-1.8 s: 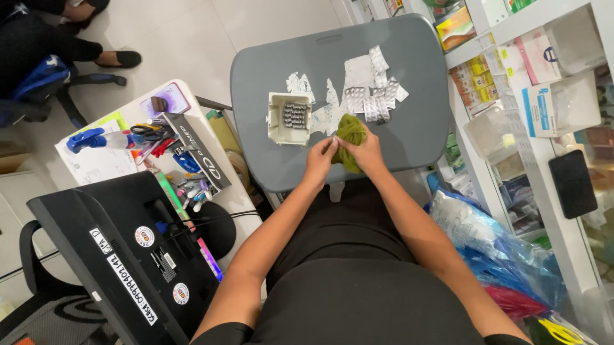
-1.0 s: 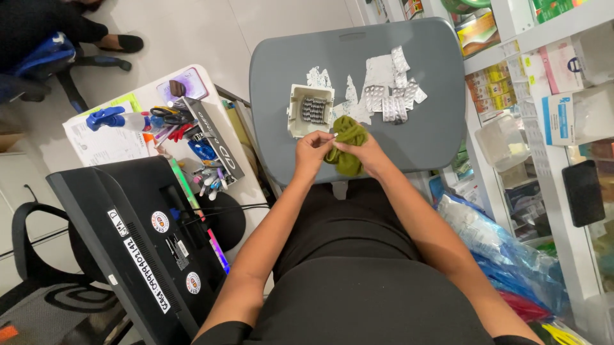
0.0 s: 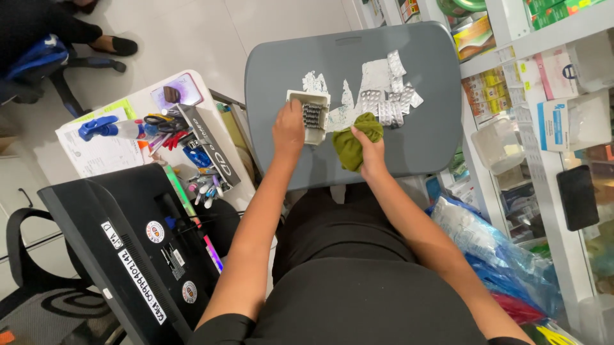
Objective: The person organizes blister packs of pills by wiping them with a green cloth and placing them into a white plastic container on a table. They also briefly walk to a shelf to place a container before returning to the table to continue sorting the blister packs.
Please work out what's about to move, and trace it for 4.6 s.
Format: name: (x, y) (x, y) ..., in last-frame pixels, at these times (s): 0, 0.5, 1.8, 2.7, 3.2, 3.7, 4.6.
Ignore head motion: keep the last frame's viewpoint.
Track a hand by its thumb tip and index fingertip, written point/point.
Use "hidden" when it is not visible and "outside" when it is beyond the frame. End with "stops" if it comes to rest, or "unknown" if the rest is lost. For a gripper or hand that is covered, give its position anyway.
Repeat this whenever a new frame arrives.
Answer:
green cloth: (355, 140) (382, 147) (402, 128) (355, 141) (351, 139) (358, 147) (356, 137)
silver blister pack: (369, 102) (369, 102) (376, 134) (329, 134) (293, 118) hidden hidden
left hand: (300, 110)/(298, 113) (301, 112)/(304, 110) (383, 129)/(383, 124) (337, 135)/(332, 127) (296, 122)/(294, 120) (300, 105)/(301, 109) (343, 139)/(349, 124)
right hand: (349, 127)/(358, 127) (381, 131)/(390, 133) (389, 123)/(398, 108) (361, 121)/(351, 122) (345, 130)/(357, 121) (351, 140)/(363, 130) (345, 129)/(358, 116)

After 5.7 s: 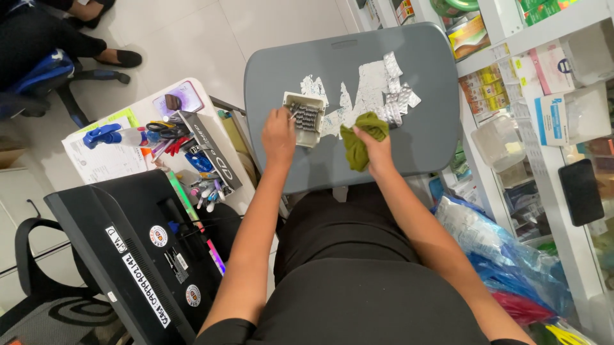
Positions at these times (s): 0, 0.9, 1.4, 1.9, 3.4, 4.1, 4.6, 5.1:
green cloth: (361, 139) (405, 139) (425, 145) (410, 133) (347, 138) (355, 144) (377, 142) (426, 138)
silver blister pack: hidden (389, 113) (385, 111) (394, 134) (295, 127) (307, 117) hidden hidden
left hand: (294, 120)/(290, 118) (304, 115)/(310, 103) (388, 120)/(379, 102) (399, 136)/(399, 125) (307, 125)/(302, 119) (317, 122)/(314, 121) (315, 112)/(308, 117) (401, 118)/(384, 109)
right hand: (349, 128)/(361, 121) (397, 127)/(406, 126) (414, 129)/(426, 131) (404, 129)/(406, 126) (348, 125)/(351, 121) (353, 130)/(359, 127) (376, 127)/(381, 125) (426, 122)/(427, 128)

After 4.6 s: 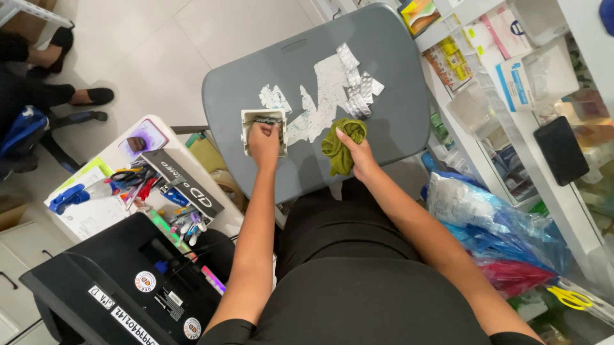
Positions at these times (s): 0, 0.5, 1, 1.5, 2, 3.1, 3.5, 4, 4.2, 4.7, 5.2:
green cloth: (342, 144) (390, 130) (406, 136) (408, 134) (375, 147) (339, 159) (360, 149) (374, 126) (372, 129) (380, 126) (356, 111)
silver blister pack: hidden (355, 104) (351, 113) (387, 136) (357, 145) (270, 120) hidden hidden hidden hidden hidden
silver blister pack: hidden hidden hidden hidden hidden hidden hidden (358, 105) (352, 106) (326, 118) (339, 116)
left hand: (275, 126)/(269, 132) (363, 112)/(344, 107) (363, 121)/(348, 109) (393, 138)/(393, 127) (358, 145)/(356, 135) (276, 127)/(274, 121) (281, 135)/(276, 120) (345, 119)/(342, 117) (358, 110)/(346, 111) (325, 122)/(320, 120) (341, 127)/(343, 118)
right hand: (335, 131)/(344, 125) (385, 116)/(392, 118) (402, 114)/(406, 122) (395, 124)/(402, 119) (359, 137)/(372, 125) (325, 155)/(337, 145) (346, 141)/(359, 134) (364, 127)/(373, 105) (366, 136)/(367, 109) (369, 126)/(379, 114) (344, 99)/(352, 94)

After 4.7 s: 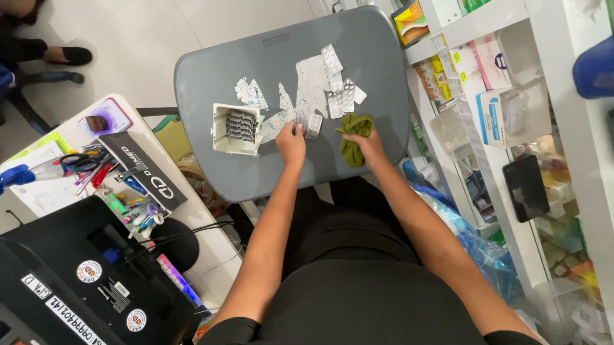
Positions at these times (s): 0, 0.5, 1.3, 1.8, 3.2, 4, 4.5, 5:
green cloth: (354, 137) (328, 121) (266, 152) (267, 149) (334, 150) (328, 141) (297, 142) (285, 157)
silver blister pack: (300, 122) (309, 125) (247, 149) (222, 147) hidden hidden hidden hidden
silver blister pack: (314, 126) (314, 126) (314, 126) (314, 126) (314, 123) (314, 144) (282, 137) (279, 165)
left hand: (299, 125)/(294, 122) (310, 136)/(314, 127) (248, 148)/(250, 138) (226, 151)/(222, 143) (315, 137)/(304, 121) (311, 150)/(312, 140) (283, 150)/(282, 142) (276, 166)/(273, 159)
right hand: (341, 136)/(356, 124) (315, 108)/(327, 102) (250, 154)/(262, 128) (263, 151)/(264, 136) (328, 141)/(350, 134) (329, 129)/(340, 124) (284, 145)/(295, 127) (271, 159)/(279, 142)

